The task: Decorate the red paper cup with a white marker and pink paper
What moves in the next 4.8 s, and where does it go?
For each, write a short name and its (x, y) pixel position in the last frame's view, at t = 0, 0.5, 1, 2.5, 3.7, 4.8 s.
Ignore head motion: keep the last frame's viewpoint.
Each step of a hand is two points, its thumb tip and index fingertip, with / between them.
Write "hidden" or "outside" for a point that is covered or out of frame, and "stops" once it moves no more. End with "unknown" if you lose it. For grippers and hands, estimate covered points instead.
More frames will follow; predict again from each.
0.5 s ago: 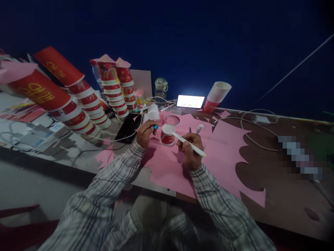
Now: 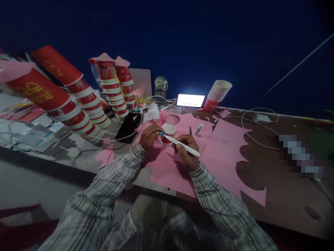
white marker: (182, 145) (180, 146) (179, 148) (175, 136) (178, 131) (178, 131)
blue marker cap: (161, 133) (162, 134) (165, 137) (180, 126) stops
white glue stick: (199, 129) (199, 129) (199, 129) (199, 129) (199, 129) (184, 147)
left hand: (159, 132)/(164, 133) (159, 131)/(165, 134) (163, 133)/(168, 134) (159, 130)/(163, 124) (178, 152)/(181, 150) (172, 144)/(174, 138)
right hand: (177, 143)/(177, 141) (174, 145)/(174, 141) (170, 146)/(166, 141) (180, 138)/(177, 130) (205, 131)/(207, 123) (179, 150)/(179, 149)

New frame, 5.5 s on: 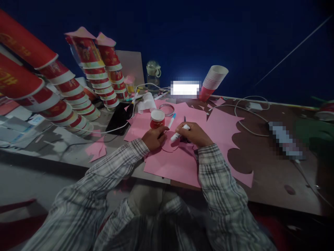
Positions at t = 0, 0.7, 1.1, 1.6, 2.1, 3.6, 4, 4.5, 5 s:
right hand: (175, 130)/(177, 133) (170, 138)/(174, 142) (173, 136)/(175, 140) (173, 133)/(176, 138) (172, 136)/(173, 137) (170, 137)/(173, 138) (172, 136)/(175, 137) (171, 136)/(172, 137) (170, 135)/(171, 136)

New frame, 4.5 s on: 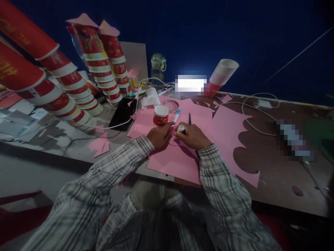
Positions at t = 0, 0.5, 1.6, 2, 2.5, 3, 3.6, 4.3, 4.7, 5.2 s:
white glue stick: (181, 129) (180, 130) (180, 130) (181, 132) (181, 132) (178, 135) (178, 135) (181, 134) (180, 134) (179, 136)
pink paper circle: (174, 139) (174, 140) (174, 139) (173, 140) (173, 141) (170, 146) stops
left hand: (172, 133)/(174, 123) (171, 132)/(173, 123) (169, 131)/(172, 122) (173, 131)/(171, 134) (170, 133)/(172, 131) (169, 135)/(171, 134) (171, 133)/(172, 132) (168, 134)/(172, 129) (171, 133)/(172, 134) (169, 134)/(172, 133)
right hand: (175, 133)/(176, 134) (174, 133)/(175, 133) (175, 132)/(175, 133) (176, 136)/(175, 135) (174, 136)/(174, 135) (173, 138)/(171, 138) stops

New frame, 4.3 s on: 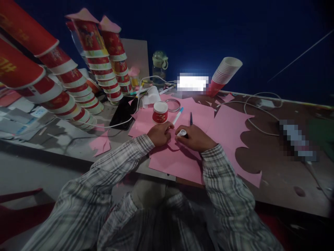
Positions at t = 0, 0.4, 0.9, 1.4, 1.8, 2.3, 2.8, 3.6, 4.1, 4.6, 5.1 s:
white glue stick: (182, 133) (181, 133) (180, 135) (179, 136) (180, 136) (178, 137) (179, 138) (192, 128) (180, 134) (180, 136) (178, 139)
right hand: (175, 137)/(175, 137) (175, 137)/(173, 136) (175, 138)/(172, 137) (174, 139)/(172, 139) (174, 139)/(173, 140) (173, 140)/(172, 140) (175, 142)/(175, 144) (185, 131)/(183, 131) (176, 137)/(174, 136) (175, 139)/(172, 139) (174, 142)/(172, 143)

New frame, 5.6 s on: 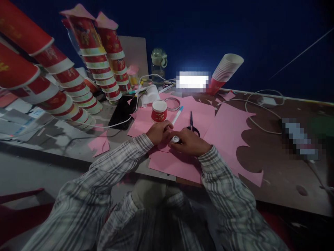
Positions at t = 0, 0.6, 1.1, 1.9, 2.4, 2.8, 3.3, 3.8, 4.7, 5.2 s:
white glue stick: (175, 139) (181, 134) (177, 134) (191, 125) (181, 133) (179, 135) (181, 133) (182, 129) (183, 129) (185, 127)
pink paper circle: (166, 146) (167, 144) (169, 141) (173, 141) (173, 141) (172, 142) (172, 141) (173, 139) stops
right hand: (172, 143)/(170, 144) (174, 137)/(173, 137) (173, 136)/(173, 137) (184, 126)/(184, 127) (175, 136)/(175, 137) (174, 138)/(173, 139) (174, 135)/(174, 135) (177, 131)/(177, 131) (179, 132)/(179, 134) (179, 129)/(178, 129)

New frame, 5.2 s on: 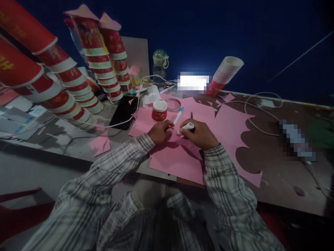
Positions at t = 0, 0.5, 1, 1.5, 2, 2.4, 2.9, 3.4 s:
white glue stick: (186, 128) (182, 130) (184, 128) (187, 126) (196, 113) (193, 116) (191, 119) (195, 120)
pink paper circle: (174, 137) (174, 139) (174, 140) (175, 140) (177, 134) (179, 134) (178, 136) (175, 130)
left hand: (171, 133)/(174, 127) (171, 133)/(175, 128) (169, 134)/(174, 128) (171, 132)/(175, 126) (174, 126)/(174, 117) (176, 127)/(174, 117) (178, 129)/(175, 119) (174, 124)/(169, 112)
right hand: (180, 130)/(180, 130) (176, 132)/(176, 132) (180, 130)/(179, 131) (183, 127)/(182, 128) (195, 116)/(197, 112) (194, 120)/(193, 114) (194, 119)/(192, 116) (176, 129)/(167, 119)

